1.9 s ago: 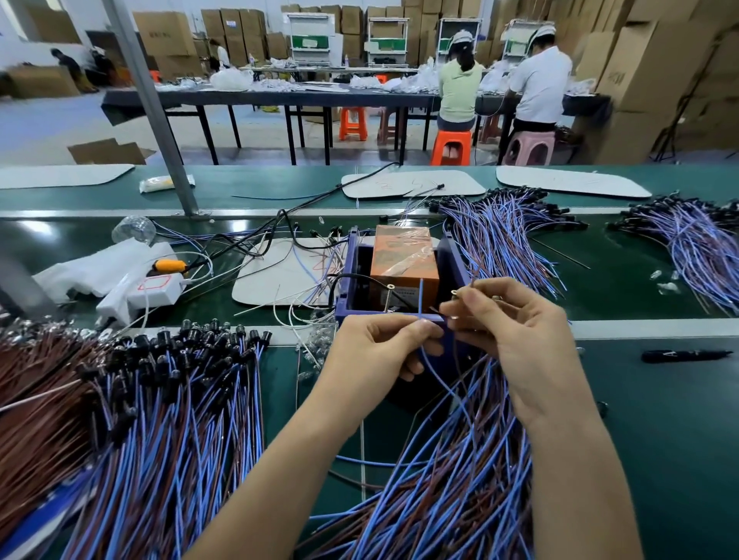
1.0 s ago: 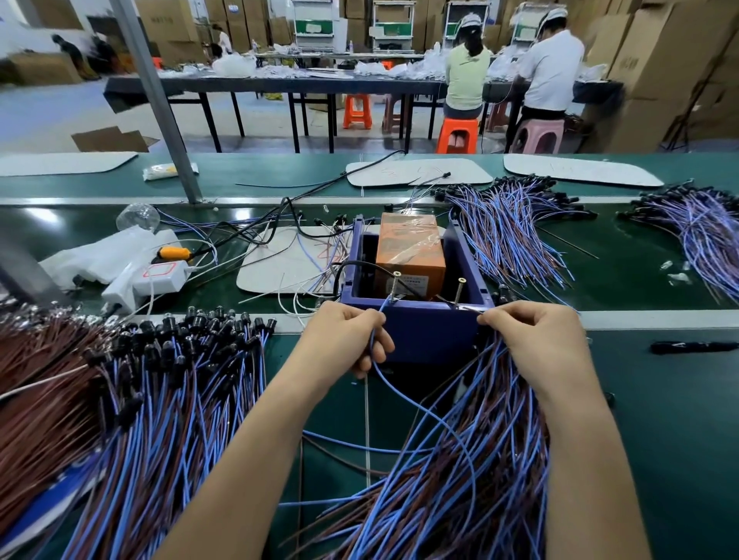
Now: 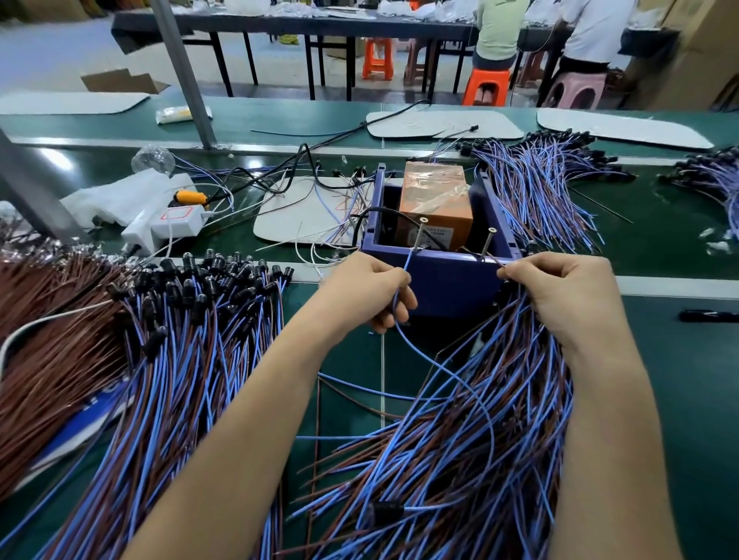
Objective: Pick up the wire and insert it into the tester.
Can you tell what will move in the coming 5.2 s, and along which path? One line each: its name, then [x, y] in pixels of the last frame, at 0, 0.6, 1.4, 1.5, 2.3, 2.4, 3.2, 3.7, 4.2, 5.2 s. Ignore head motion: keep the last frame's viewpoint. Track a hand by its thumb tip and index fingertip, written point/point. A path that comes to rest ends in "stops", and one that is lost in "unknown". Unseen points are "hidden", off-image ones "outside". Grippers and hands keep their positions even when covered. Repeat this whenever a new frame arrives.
blue and brown wire with black socket: [473, 395] [475, 396] [476, 397] [476, 397] [477, 396] [478, 396] [490, 391] [488, 393] [487, 390] [486, 387]
left hand: [403, 276]/[413, 306] [407, 276]/[419, 307] [408, 273]/[420, 305] [410, 272]/[420, 306] [411, 260]/[421, 304] [410, 257]/[425, 302] [418, 256]/[434, 273] [416, 263]/[438, 273] [421, 256]/[441, 272] [417, 253]/[434, 264]
right hand: [500, 267]/[496, 272] [498, 268]/[493, 274] [504, 256]/[504, 268] [498, 253]/[505, 266] [499, 257]/[500, 264] [499, 257]/[498, 260] [489, 261]/[489, 262] [493, 258]/[495, 260] stops

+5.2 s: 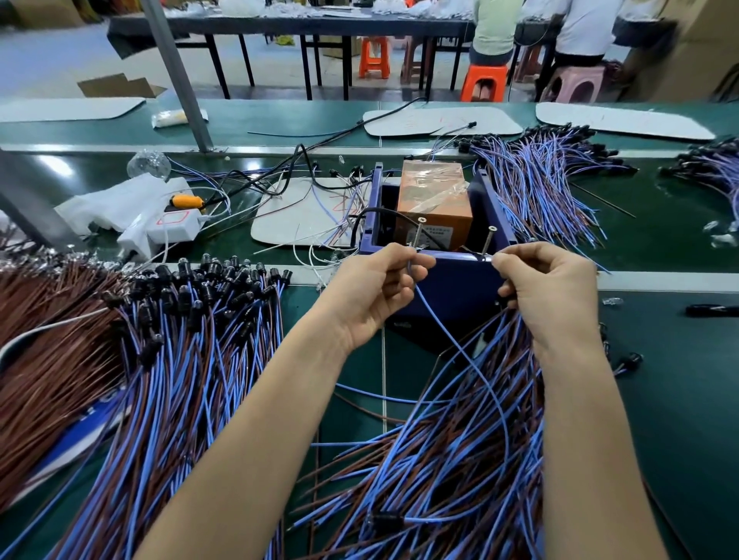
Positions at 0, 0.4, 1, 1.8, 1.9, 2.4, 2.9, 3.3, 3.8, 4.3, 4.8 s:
left hand: [416, 254]/[433, 265] [414, 256]/[432, 269] [421, 253]/[437, 269] [417, 253]/[435, 270] [417, 254]/[435, 271] [414, 259]/[434, 274] [414, 257]/[430, 276] [414, 259]/[430, 279] [410, 262]/[426, 284] [408, 254]/[422, 277] [407, 255]/[420, 278]
right hand: [494, 254]/[494, 257] [494, 252]/[494, 254] [495, 255]/[495, 259] [490, 255]/[492, 259] [489, 252]/[492, 257] [496, 253]/[489, 248] [498, 251]/[495, 249] [499, 255]/[492, 249] [503, 254]/[499, 251] [505, 249]/[498, 246] [507, 247]/[499, 245]

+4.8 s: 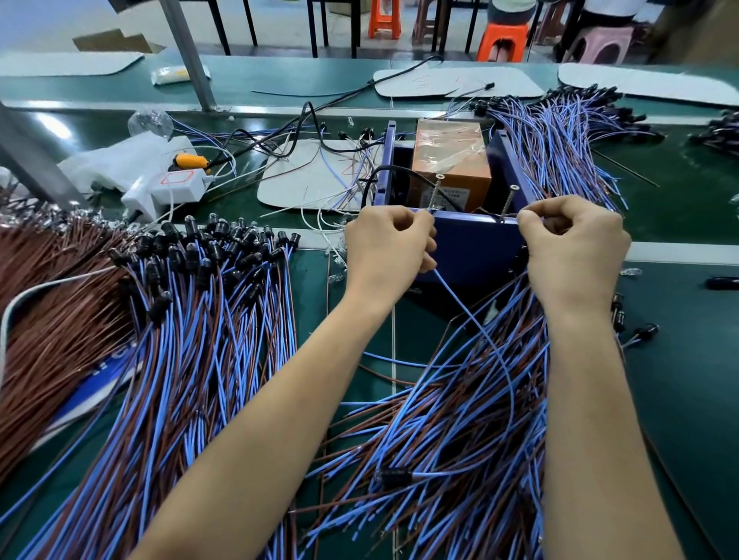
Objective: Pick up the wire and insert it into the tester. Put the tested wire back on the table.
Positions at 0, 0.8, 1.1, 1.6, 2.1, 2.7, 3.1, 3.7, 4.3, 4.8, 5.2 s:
blue and brown wire with black socket: [501, 363] [487, 360] [484, 359] [492, 280] [583, 291] [401, 231] [395, 167] [498, 158] [494, 155] [470, 171] [405, 291]
left hand: [420, 215]/[434, 239] [421, 200]/[433, 230] [423, 200]/[435, 227] [456, 163]/[470, 143] [526, 360]/[573, 345] [379, 116]/[398, 80] [334, 71]/[332, 47] [503, 165]/[519, 137] [499, 155]/[523, 128] [484, 179]/[500, 158] [432, 287]/[437, 277]
right hand: [527, 208]/[518, 205] [528, 198]/[524, 198] [529, 199]/[523, 199] [488, 185]/[487, 196] [736, 205]/outside [379, 267]/[421, 224] [430, 265]/[449, 234] [525, 185]/[520, 145] [512, 163]/[516, 140] [493, 111]/[495, 210] [433, 264]/[443, 321]

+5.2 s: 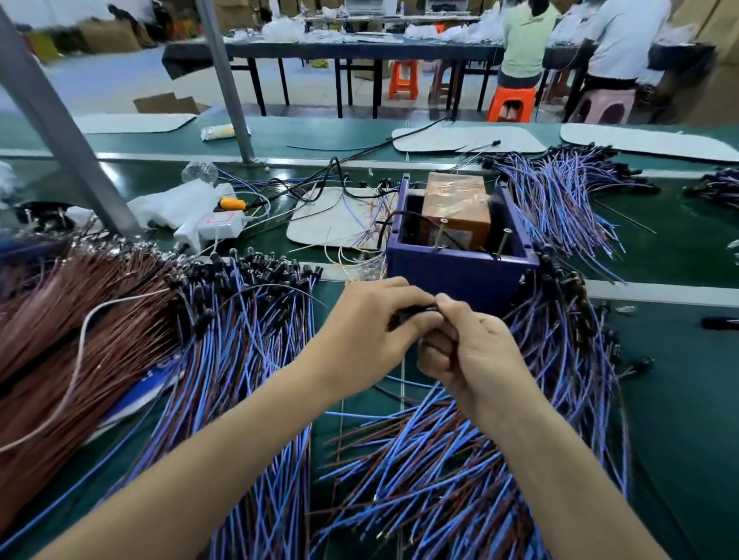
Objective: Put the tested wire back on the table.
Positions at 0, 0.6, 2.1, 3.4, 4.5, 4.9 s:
blue and brown wire with black socket: [413, 312] [391, 308] [426, 341] [449, 360] [464, 372] [480, 354]
left hand: [436, 310]/[441, 301] [389, 322]/[413, 292] [424, 346]/[451, 331] [440, 351]/[453, 368] [456, 360]/[453, 376] unknown
right hand: [438, 291]/[443, 334] [449, 318]/[459, 341] [450, 337]/[445, 318] [465, 359]/[458, 355] [471, 381]/[470, 380] unknown

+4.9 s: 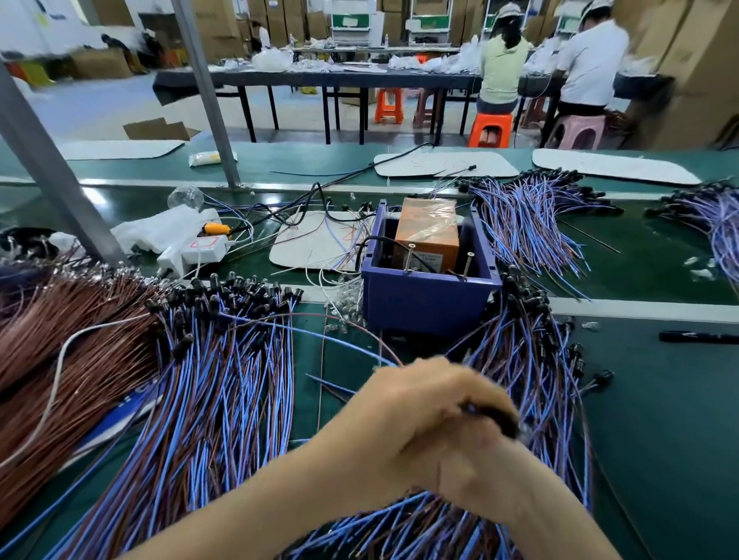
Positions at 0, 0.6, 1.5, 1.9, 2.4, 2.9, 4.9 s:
blue and brown wire with black socket: [442, 371] [463, 347] [448, 391] [455, 372] [478, 439] [479, 433] hidden

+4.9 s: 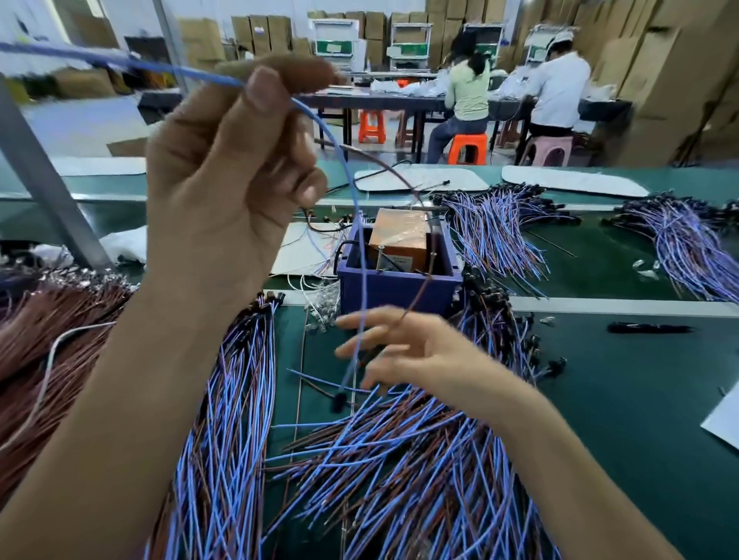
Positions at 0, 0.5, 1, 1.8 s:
blue and brown wire with black socket: hidden [361, 236] [446, 375] hidden
right hand: [365, 367]/[341, 332] [309, 437]/[280, 416] [517, 353]/[463, 328] [427, 353]/[414, 350]

